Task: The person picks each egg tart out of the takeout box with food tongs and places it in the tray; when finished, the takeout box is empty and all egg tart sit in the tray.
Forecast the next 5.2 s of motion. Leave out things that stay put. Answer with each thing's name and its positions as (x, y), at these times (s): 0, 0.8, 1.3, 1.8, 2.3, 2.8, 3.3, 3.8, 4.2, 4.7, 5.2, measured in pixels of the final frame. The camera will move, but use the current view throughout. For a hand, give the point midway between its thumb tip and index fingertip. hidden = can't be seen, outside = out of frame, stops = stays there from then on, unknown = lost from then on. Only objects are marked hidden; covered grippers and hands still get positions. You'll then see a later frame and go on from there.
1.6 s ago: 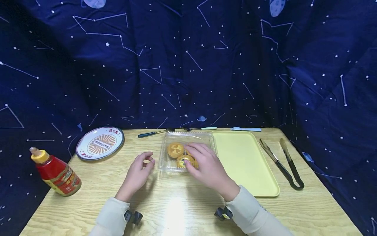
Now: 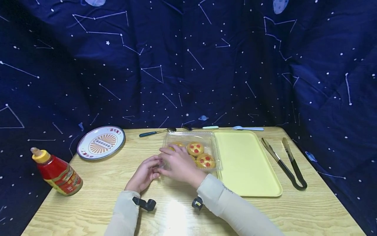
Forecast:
left hand: (166, 159) (166, 160) (166, 161) (167, 162) (167, 166) stops
right hand: (163, 163) (163, 163) (162, 162) (162, 160) (165, 160) (174, 158) (185, 157) (194, 157) (199, 157) (205, 157) (208, 155)

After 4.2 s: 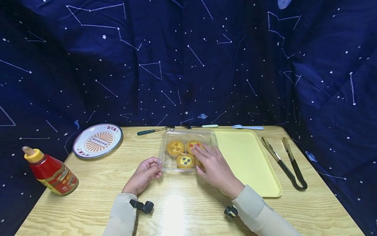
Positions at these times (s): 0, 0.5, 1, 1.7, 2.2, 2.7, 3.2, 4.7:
clear plastic takeout box with hinged lid: (191, 149) (191, 149) (190, 149) (190, 147) (189, 146) (189, 144) (188, 141) (189, 134)
right hand: (198, 157) (205, 157) (207, 155) (209, 152) (208, 146) (211, 131) (218, 120) (217, 120)

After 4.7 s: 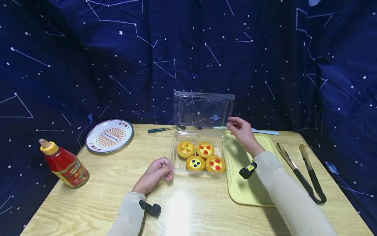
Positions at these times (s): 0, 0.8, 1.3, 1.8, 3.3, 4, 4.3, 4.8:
right hand: (231, 122) (229, 131) (229, 132) (235, 134) (271, 142) (291, 148) (298, 151) (302, 158)

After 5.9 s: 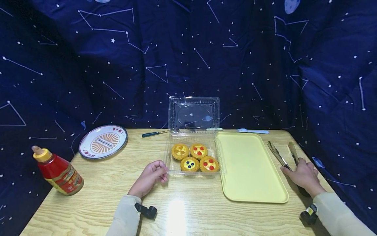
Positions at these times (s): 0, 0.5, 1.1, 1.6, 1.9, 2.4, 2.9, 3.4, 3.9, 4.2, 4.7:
metal food tongs with black handles: (293, 168) (294, 163) (286, 157) (277, 153) (272, 151) (261, 148) (245, 148) (230, 150) (216, 150) (212, 149) (208, 150)
right hand: (295, 163) (293, 160) (285, 153) (276, 148) (271, 146) (260, 143) (244, 145) (229, 147) (216, 149) (212, 148) (207, 147)

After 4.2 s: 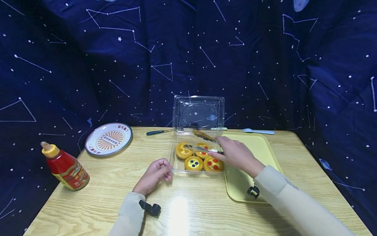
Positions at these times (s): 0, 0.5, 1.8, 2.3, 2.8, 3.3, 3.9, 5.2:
metal food tongs with black handles: (217, 148) (213, 149) (208, 152) (207, 151) (206, 151) (211, 148) (227, 145) (261, 145)
egg tart with yellow fruit topping: (184, 151) (184, 151) (184, 151) (185, 150) (185, 149) (187, 143) (200, 140) (235, 136)
right hand: (216, 147) (211, 147) (204, 152) (203, 151) (202, 151) (207, 147) (222, 144) (257, 144)

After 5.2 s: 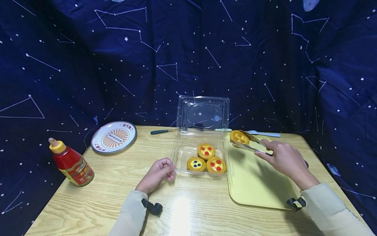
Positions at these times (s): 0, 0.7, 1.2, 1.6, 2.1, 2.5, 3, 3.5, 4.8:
metal food tongs with black handles: (266, 147) (265, 151) (263, 152) (268, 150) (260, 149) (253, 149) (243, 151) (236, 153) (232, 151)
right hand: (261, 146) (261, 149) (259, 152) (263, 150) (256, 146) (249, 147) (239, 149) (233, 151) (229, 152)

